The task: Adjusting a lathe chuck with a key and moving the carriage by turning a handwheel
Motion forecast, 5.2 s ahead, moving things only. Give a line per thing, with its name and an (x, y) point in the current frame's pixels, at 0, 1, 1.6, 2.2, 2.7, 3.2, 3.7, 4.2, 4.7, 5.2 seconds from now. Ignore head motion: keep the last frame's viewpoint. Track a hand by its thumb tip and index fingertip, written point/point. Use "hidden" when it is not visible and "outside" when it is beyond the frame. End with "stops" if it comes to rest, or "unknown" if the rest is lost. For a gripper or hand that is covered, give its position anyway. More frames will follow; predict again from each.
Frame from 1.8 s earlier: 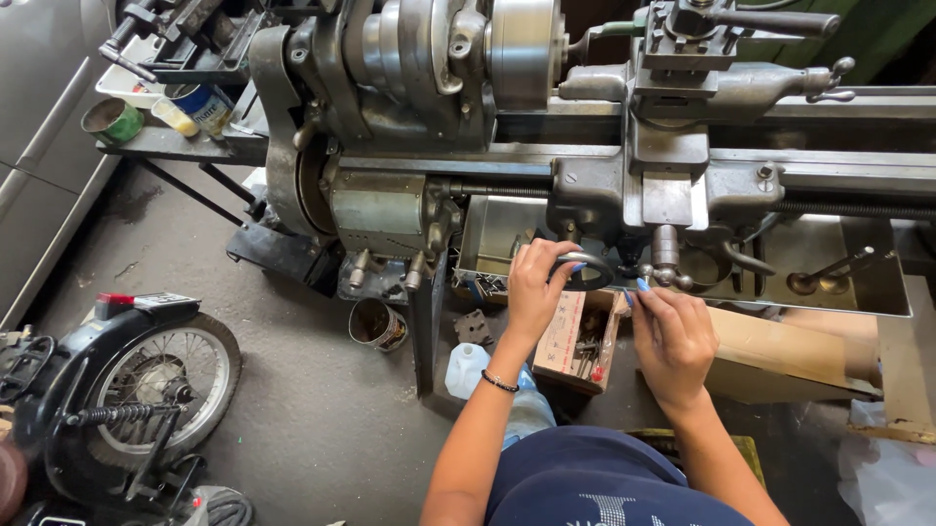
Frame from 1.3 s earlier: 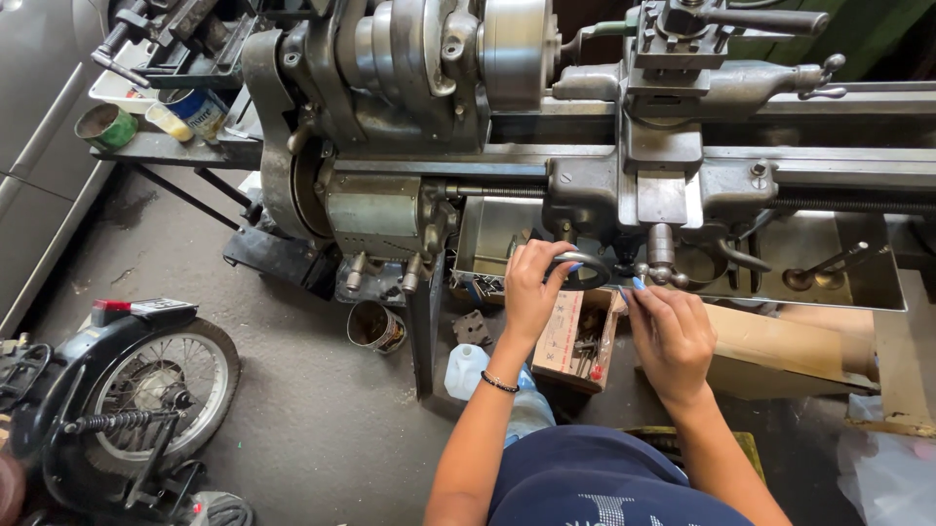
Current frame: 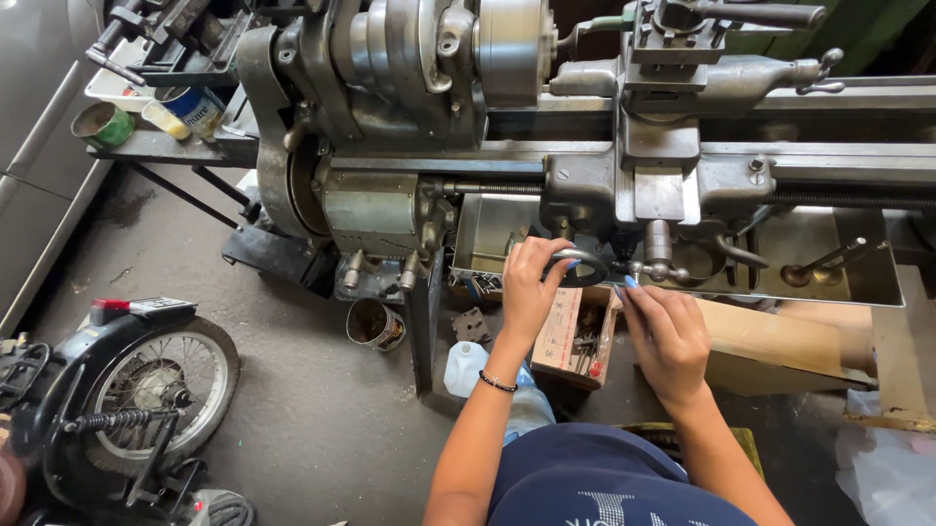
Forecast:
right hand: (627, 291)/(629, 288) (627, 284)/(661, 262) (626, 275)/(649, 249) (630, 271)/(647, 247) (634, 266)/(650, 241) (657, 272)/(665, 241) (644, 271)/(668, 238) (644, 275)/(664, 243) (652, 289)/(641, 249) (619, 285)/(633, 257)

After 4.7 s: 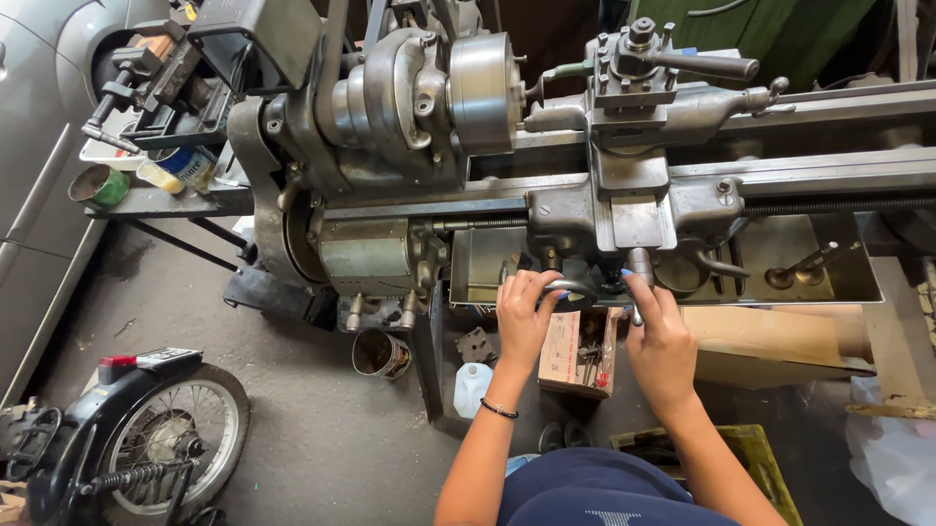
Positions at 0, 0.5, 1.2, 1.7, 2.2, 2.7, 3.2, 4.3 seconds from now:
right hand: (640, 313)/(625, 277) (608, 313)/(618, 286) (615, 310)/(623, 270) (614, 315)/(668, 269) stops

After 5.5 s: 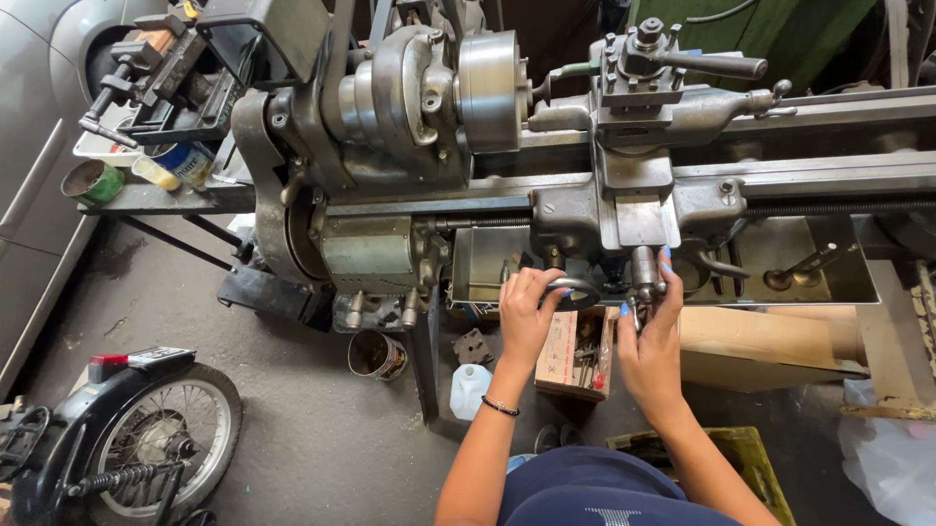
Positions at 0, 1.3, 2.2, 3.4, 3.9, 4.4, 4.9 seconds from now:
right hand: (628, 308)/(667, 265) (631, 314)/(655, 267) (637, 314)/(653, 265) (639, 315)/(649, 266) stops

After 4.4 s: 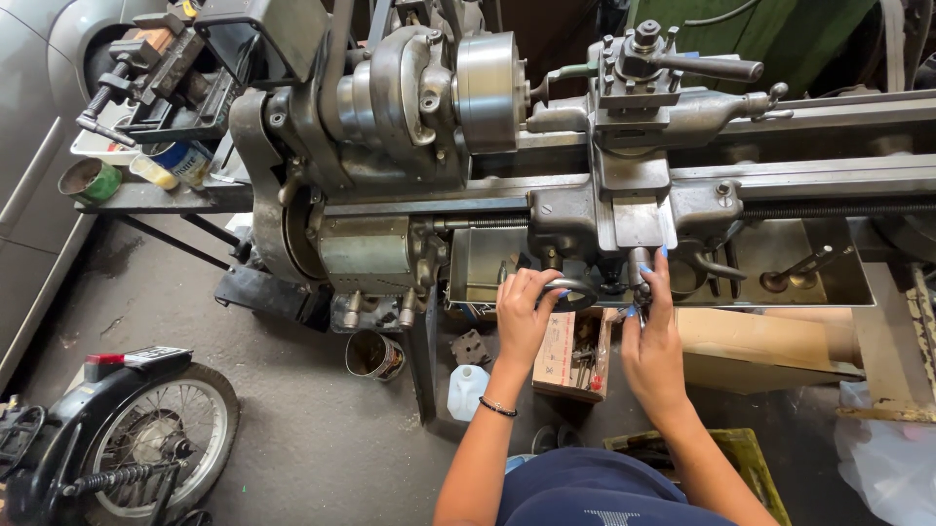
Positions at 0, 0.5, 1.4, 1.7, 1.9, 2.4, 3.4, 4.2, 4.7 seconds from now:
right hand: (635, 316)/(641, 269) (636, 317)/(641, 269) (636, 317)/(643, 267) (636, 316)/(643, 269) (637, 316)/(644, 269) (637, 318)/(645, 270) (624, 305)/(629, 272) (629, 315)/(678, 288) (639, 302)/(650, 308)

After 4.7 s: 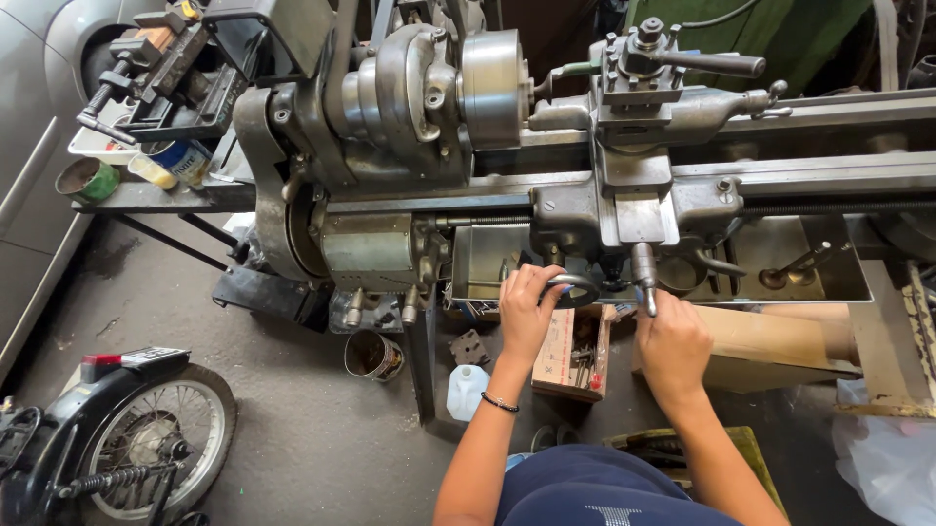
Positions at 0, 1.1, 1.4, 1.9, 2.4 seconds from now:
left hand: (567, 287)/(562, 274) (577, 289)/(575, 273) (573, 288)/(569, 269) (528, 302)/(525, 279) (551, 285)/(549, 272)
right hand: (639, 297)/(650, 303) (639, 309)/(640, 308) (607, 329)/(627, 310) (587, 308)/(601, 285) (583, 301)/(584, 297)

